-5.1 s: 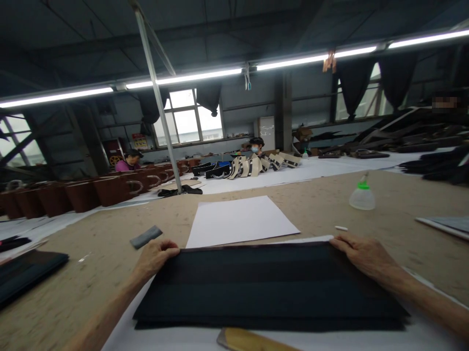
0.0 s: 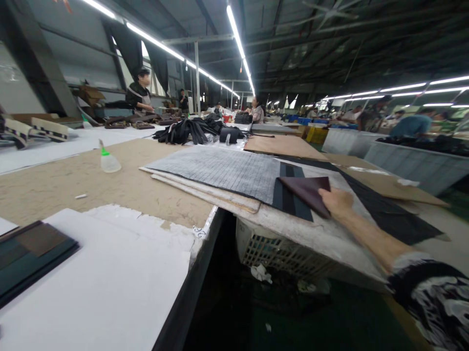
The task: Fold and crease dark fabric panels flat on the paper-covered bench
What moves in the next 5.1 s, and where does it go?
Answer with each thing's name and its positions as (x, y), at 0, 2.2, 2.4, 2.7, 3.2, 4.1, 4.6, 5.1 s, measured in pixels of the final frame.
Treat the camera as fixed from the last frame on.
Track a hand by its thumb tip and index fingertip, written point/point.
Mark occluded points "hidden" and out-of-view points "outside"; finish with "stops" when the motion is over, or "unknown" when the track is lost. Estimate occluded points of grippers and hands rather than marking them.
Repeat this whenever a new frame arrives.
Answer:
dark fabric panel with center stripe: (22, 258) (22, 258) (22, 258) (22, 258) (22, 258) outside outside outside
right hand: (316, 190)/(318, 188) (134, 303)/(130, 286) unknown

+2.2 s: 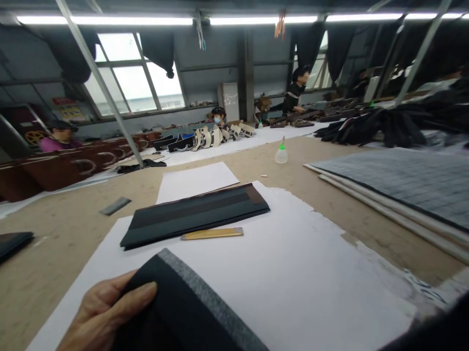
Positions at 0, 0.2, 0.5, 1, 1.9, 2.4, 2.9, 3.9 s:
dark fabric panel with brown backing: (183, 310) (182, 314) (181, 319) (194, 296) hidden hidden hidden hidden

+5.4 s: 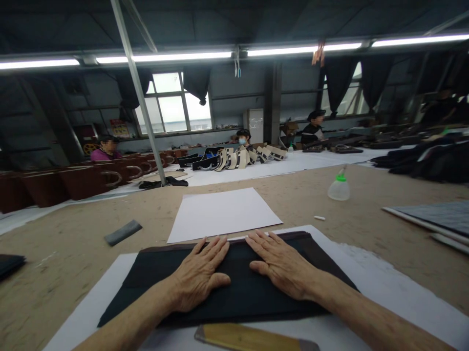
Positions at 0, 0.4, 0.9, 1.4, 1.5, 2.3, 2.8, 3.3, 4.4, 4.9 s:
dark fabric panel with center stripe: (236, 278) (241, 277) (232, 276) (228, 276) (228, 278) (228, 278) (224, 279) (221, 301) stops
left hand: (230, 277)/(232, 245) (169, 266)/(175, 243) (144, 282)/(147, 261) (198, 252)/(204, 243) (200, 249)/(204, 243) (201, 250)/(209, 241) (202, 250)/(207, 240) outside outside unknown
right hand: (251, 263)/(245, 240) (299, 249)/(286, 234) (322, 272)/(310, 260) (240, 250)/(241, 248) (232, 249)/(235, 246) (237, 250)/(235, 241) (244, 256)/(238, 241) outside unknown

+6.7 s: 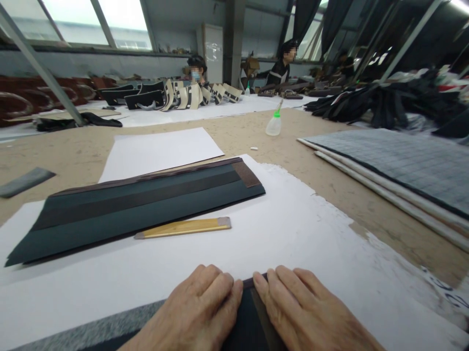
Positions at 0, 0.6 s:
dark fabric panel with brown backing: (125, 332) (207, 334)
left hand: (230, 302)/(245, 287) (212, 315)/(233, 293)
right hand: (286, 307)/(256, 288) (283, 297)/(237, 275)

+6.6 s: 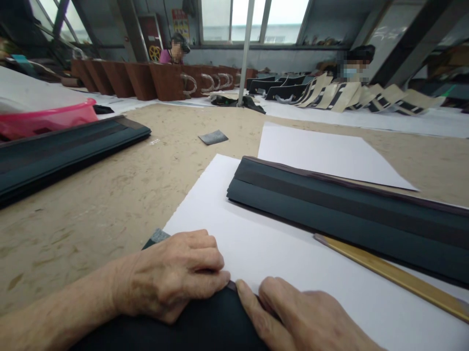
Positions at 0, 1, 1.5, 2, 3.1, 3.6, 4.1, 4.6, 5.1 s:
dark fabric panel with brown backing: (205, 325) (171, 309) (160, 299) (149, 297) (150, 283) (164, 279) (168, 281) (153, 310) outside
left hand: (215, 292)/(232, 288) (179, 265)/(202, 269) (157, 247)/(180, 257) (155, 259)/(181, 257) (116, 263)/(146, 255) (126, 283)/(153, 270) (124, 288)/(152, 272) (117, 302)/(148, 289) (131, 286)/(158, 278)

